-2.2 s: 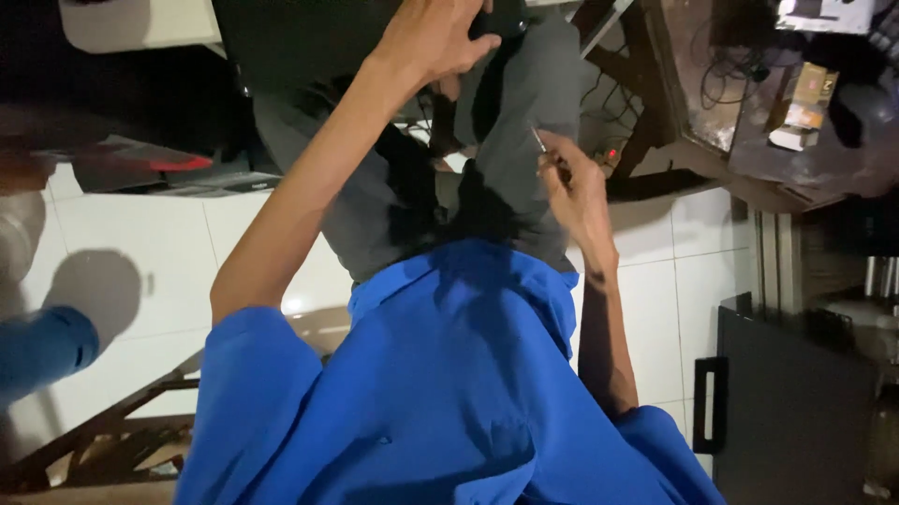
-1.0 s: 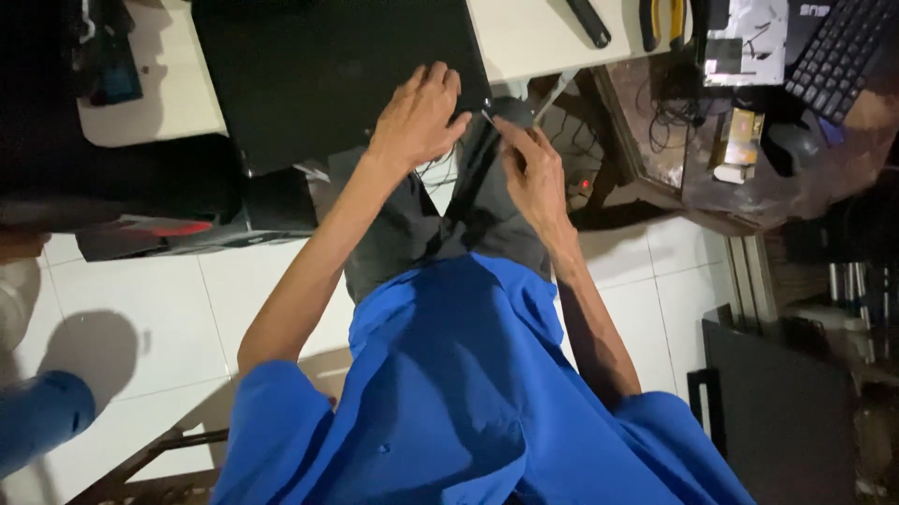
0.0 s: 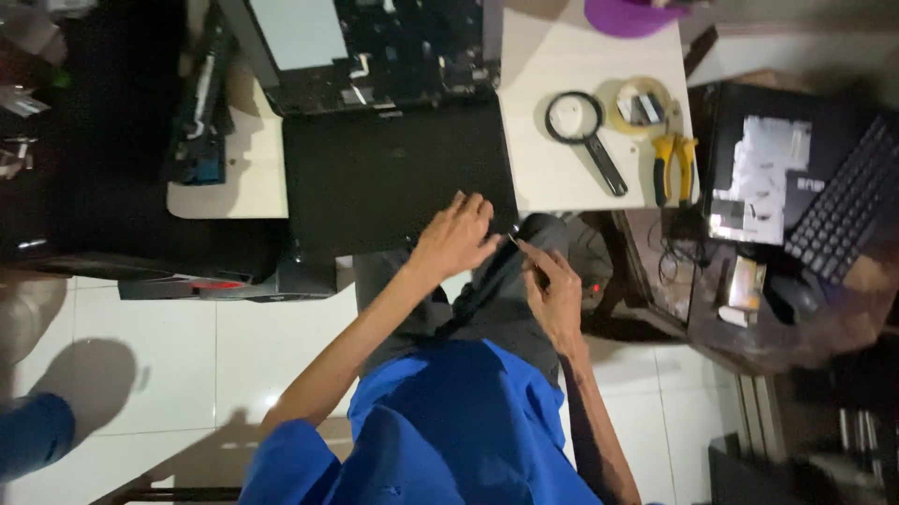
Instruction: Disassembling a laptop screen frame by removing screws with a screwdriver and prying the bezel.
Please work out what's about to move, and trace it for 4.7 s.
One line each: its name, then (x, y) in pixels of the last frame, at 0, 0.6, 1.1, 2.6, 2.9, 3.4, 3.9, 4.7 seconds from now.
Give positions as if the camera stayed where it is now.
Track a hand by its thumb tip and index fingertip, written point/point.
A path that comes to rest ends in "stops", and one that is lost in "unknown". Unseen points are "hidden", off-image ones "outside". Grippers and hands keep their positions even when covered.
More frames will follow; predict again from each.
black open laptop: (388, 112) (384, 108) (384, 100) (389, 106) (390, 110) (390, 110) (389, 114) (394, 130)
thin metal pry tool: (517, 244) (515, 239) (515, 239) (528, 227) (526, 229) (526, 228) (514, 242) (516, 243)
left hand: (497, 240)/(487, 217) (495, 242)/(482, 219) (499, 240)/(483, 213) (504, 233)/(528, 205) (504, 233)/(523, 209) (505, 235)/(509, 205) (496, 252)/(479, 229) (502, 250)/(480, 231)
right hand: (532, 272)/(519, 246) (528, 267)/(514, 238) (522, 272)/(514, 236) (548, 252)/(527, 226) (534, 256)/(523, 230) (543, 250)/(522, 227) (533, 266)/(514, 241) (542, 255)/(516, 241)

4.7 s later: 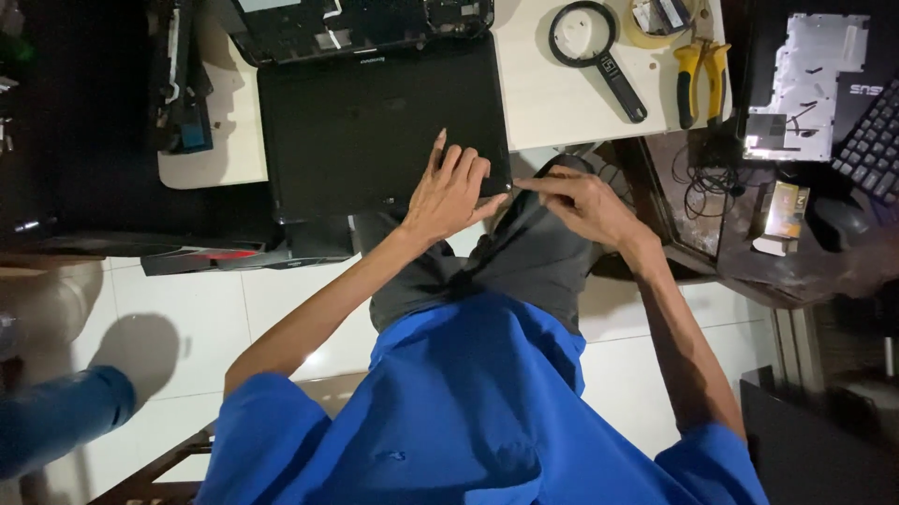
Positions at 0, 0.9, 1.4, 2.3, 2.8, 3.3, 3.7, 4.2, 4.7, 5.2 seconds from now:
right hand: (546, 196)/(516, 184) (532, 225)/(510, 190) (543, 198)/(514, 178) (538, 215)/(512, 184) (534, 190)/(513, 183) (530, 203)/(511, 183) (526, 179)/(515, 180) (523, 185)/(509, 166) (527, 173)/(510, 159) (523, 178)/(509, 162)

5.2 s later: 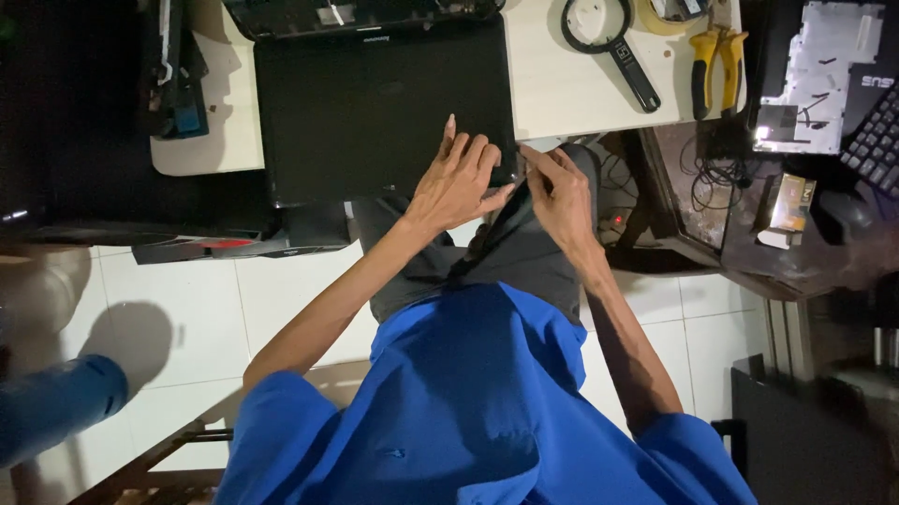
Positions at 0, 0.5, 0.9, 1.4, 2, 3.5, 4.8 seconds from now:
right hand: (535, 168)/(521, 152) (536, 171)/(521, 147) (535, 166)/(519, 144) (537, 152)/(517, 135) (536, 137)/(524, 139) (535, 143)/(515, 128) (537, 155)/(516, 131)

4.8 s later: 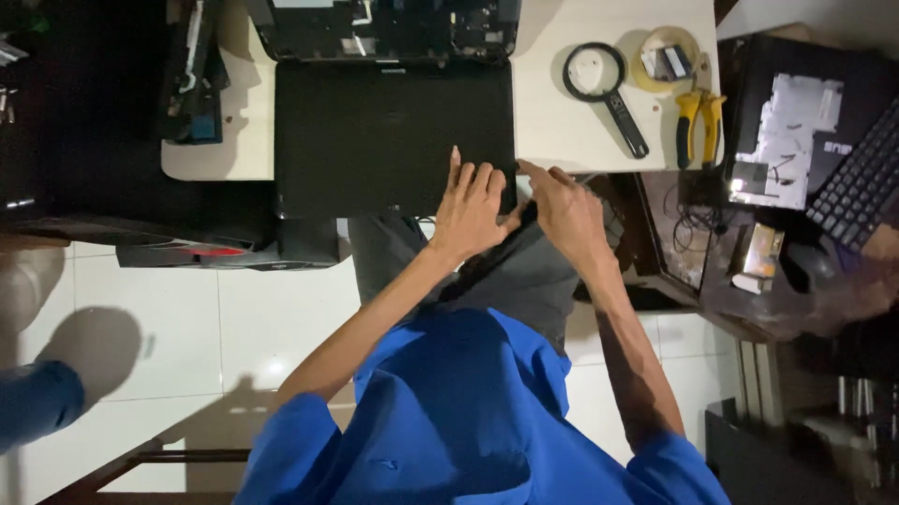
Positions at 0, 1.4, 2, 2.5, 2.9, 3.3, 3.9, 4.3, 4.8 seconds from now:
black open laptop: (392, 79) (406, 61) (442, 52) (449, 81) (442, 94) stops
left hand: (520, 211)/(495, 188) (512, 219)/(491, 194) (435, 211)/(420, 187) (435, 209)/(437, 178) (437, 207)/(439, 182) stops
right hand: (540, 188)/(521, 165) outside (583, 21)/(601, 41) (585, 124)/(573, 101) (491, 214)/(478, 190) (489, 214)/(476, 188) stops

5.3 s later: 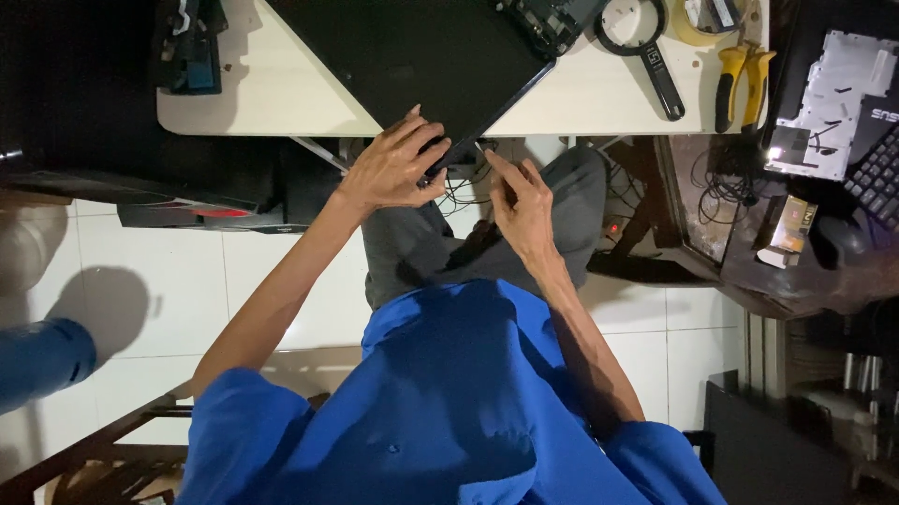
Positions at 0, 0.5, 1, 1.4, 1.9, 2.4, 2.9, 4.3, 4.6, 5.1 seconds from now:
black open laptop: (457, 36) (458, 37) outside outside outside outside (458, 1) outside outside outside
left hand: (446, 171)/(451, 146) (448, 171)/(452, 145) (447, 174)/(452, 147) (454, 181)/(461, 141) (471, 151)/(466, 130) (471, 150)/(464, 135) stops

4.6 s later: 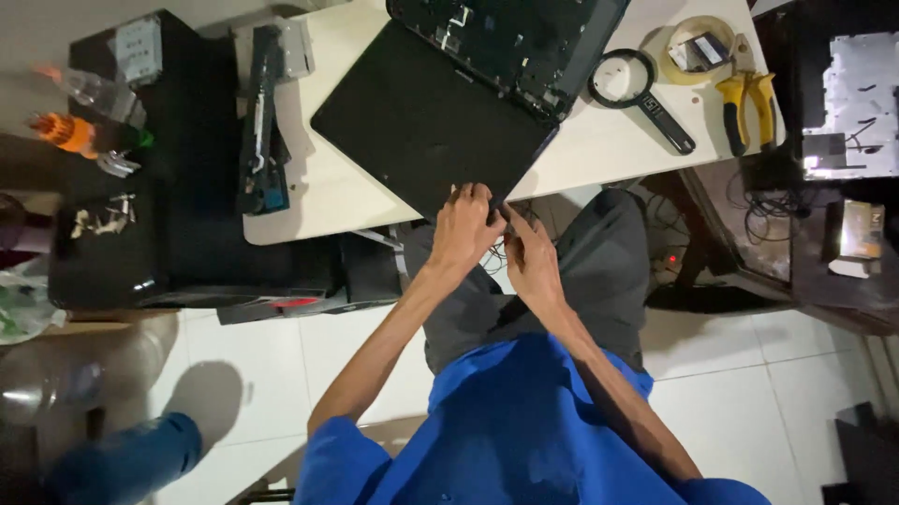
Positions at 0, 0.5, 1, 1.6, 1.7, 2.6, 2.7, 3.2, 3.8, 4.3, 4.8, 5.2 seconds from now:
black open laptop: (466, 77) (465, 84) (465, 86) (463, 85) (463, 84) (452, 100) (452, 104) (449, 112) (448, 116) (449, 114) stops

